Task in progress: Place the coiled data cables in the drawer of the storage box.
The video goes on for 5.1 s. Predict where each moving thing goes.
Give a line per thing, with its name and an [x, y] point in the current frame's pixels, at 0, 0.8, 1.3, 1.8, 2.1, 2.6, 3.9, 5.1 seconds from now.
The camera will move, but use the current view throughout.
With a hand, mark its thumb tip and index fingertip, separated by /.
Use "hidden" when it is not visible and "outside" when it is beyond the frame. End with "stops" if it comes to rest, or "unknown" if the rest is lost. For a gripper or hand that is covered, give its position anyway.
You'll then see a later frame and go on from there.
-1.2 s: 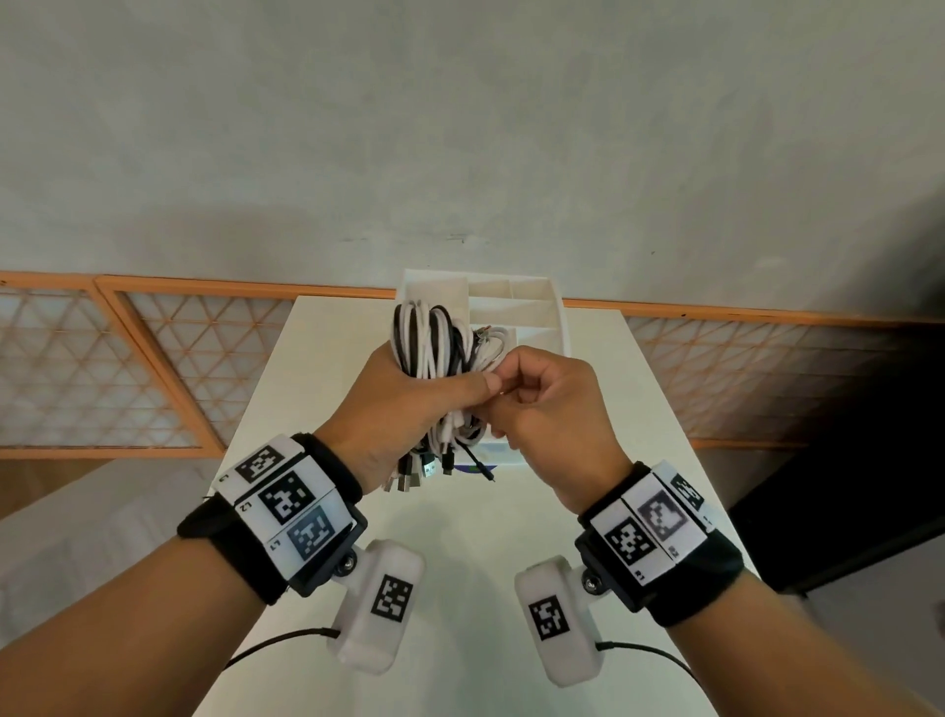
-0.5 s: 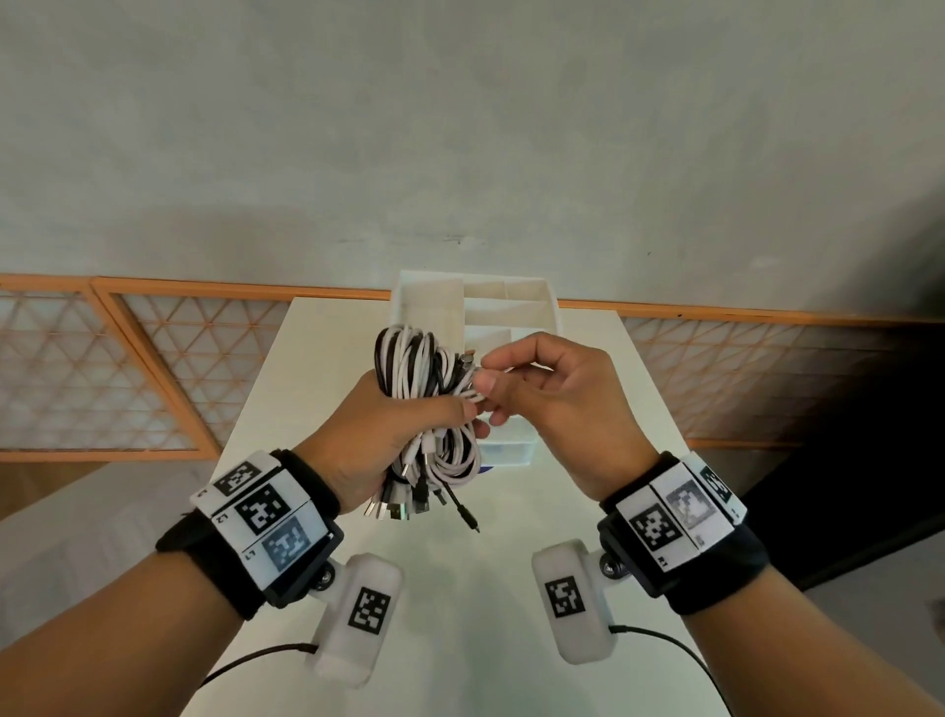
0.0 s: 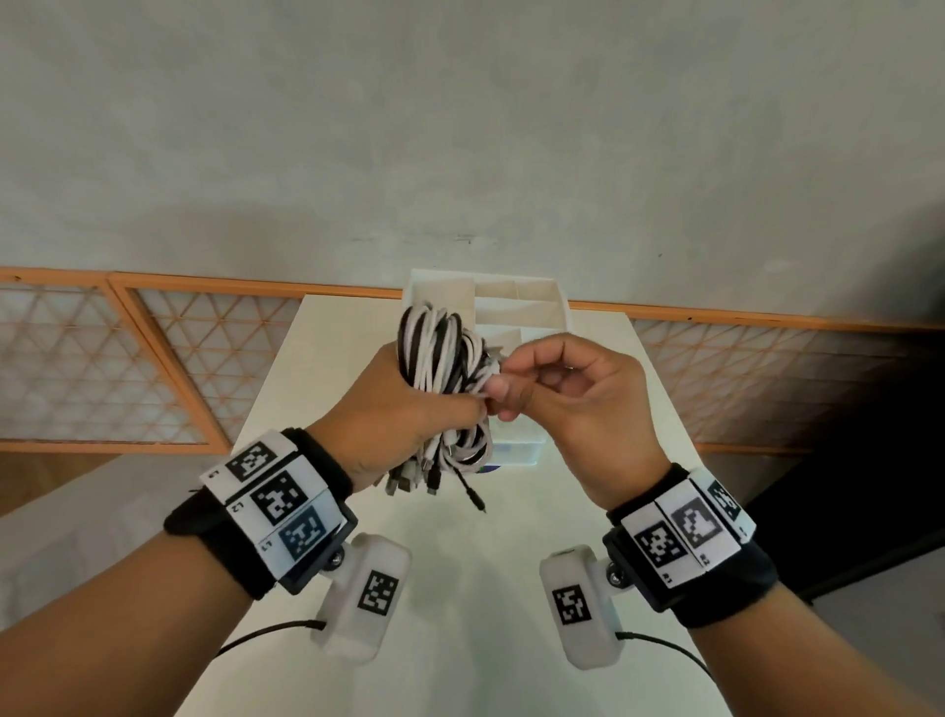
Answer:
bundle of coiled black and white data cables: [443, 387] [459, 403] [465, 408] [462, 406] [444, 410] [458, 403] [527, 439] [489, 414]
translucent storage box drawer: [495, 451] hidden hidden hidden hidden hidden [475, 429] [465, 431]
left hand: [486, 408]/[496, 383] [480, 418]/[482, 384] [473, 411]/[478, 396] [467, 387]/[436, 360] [443, 394]/[433, 372] [473, 424]/[482, 395] [469, 439]/[469, 434] [437, 512]/[439, 484]
right hand: [494, 383]/[509, 367] [431, 457]/[465, 367] [487, 416]/[462, 367] [470, 415]/[471, 355] [417, 472]/[451, 363] [425, 459]/[456, 367] [509, 470]/[530, 418] [485, 457]/[489, 386]

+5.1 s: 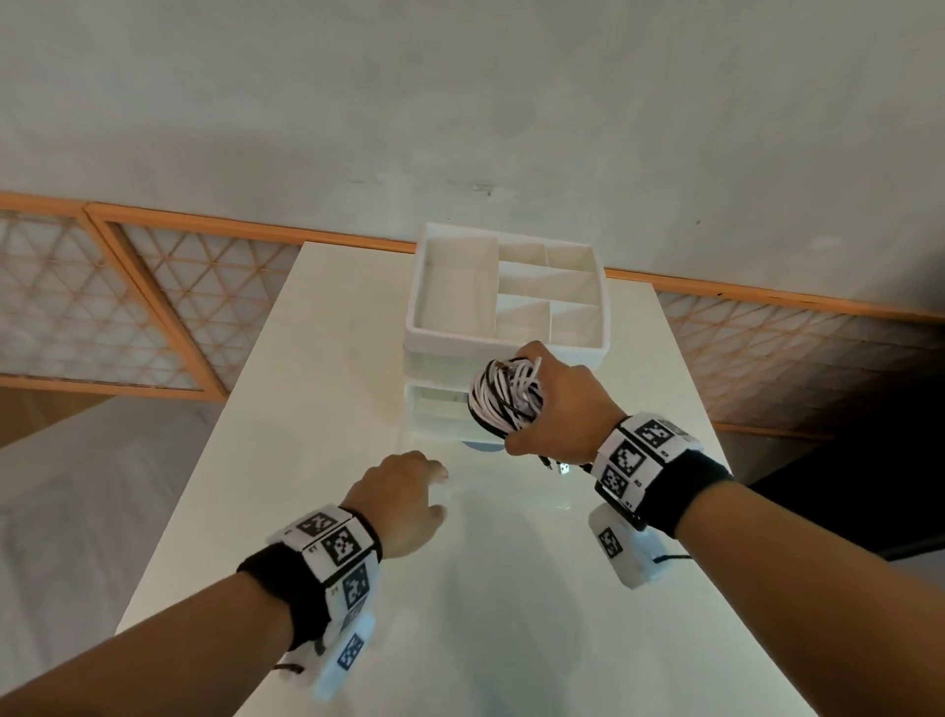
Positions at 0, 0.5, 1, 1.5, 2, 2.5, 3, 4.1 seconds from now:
bundle of coiled black and white data cables: [509, 401] [476, 435] [500, 441] [502, 434] [493, 420] [497, 415] [497, 414] [492, 398]
translucent storage box drawer: [487, 469] [487, 469] [487, 469] [487, 469] [487, 469] [487, 469] [487, 469] [498, 401]
left hand: [443, 502]/[447, 469] [473, 431]/[467, 400] [490, 444]/[482, 401] [482, 445]/[478, 393] [488, 441]/[474, 400] [493, 450]/[480, 401] [494, 465]/[473, 395] [470, 447]/[473, 428]
right hand: [502, 449]/[510, 368] [493, 477]/[479, 408] [487, 471]/[490, 424] [497, 483]/[504, 436] [491, 455]/[504, 431] [493, 440]/[510, 414] [494, 450]/[505, 422] [520, 428]/[520, 427]

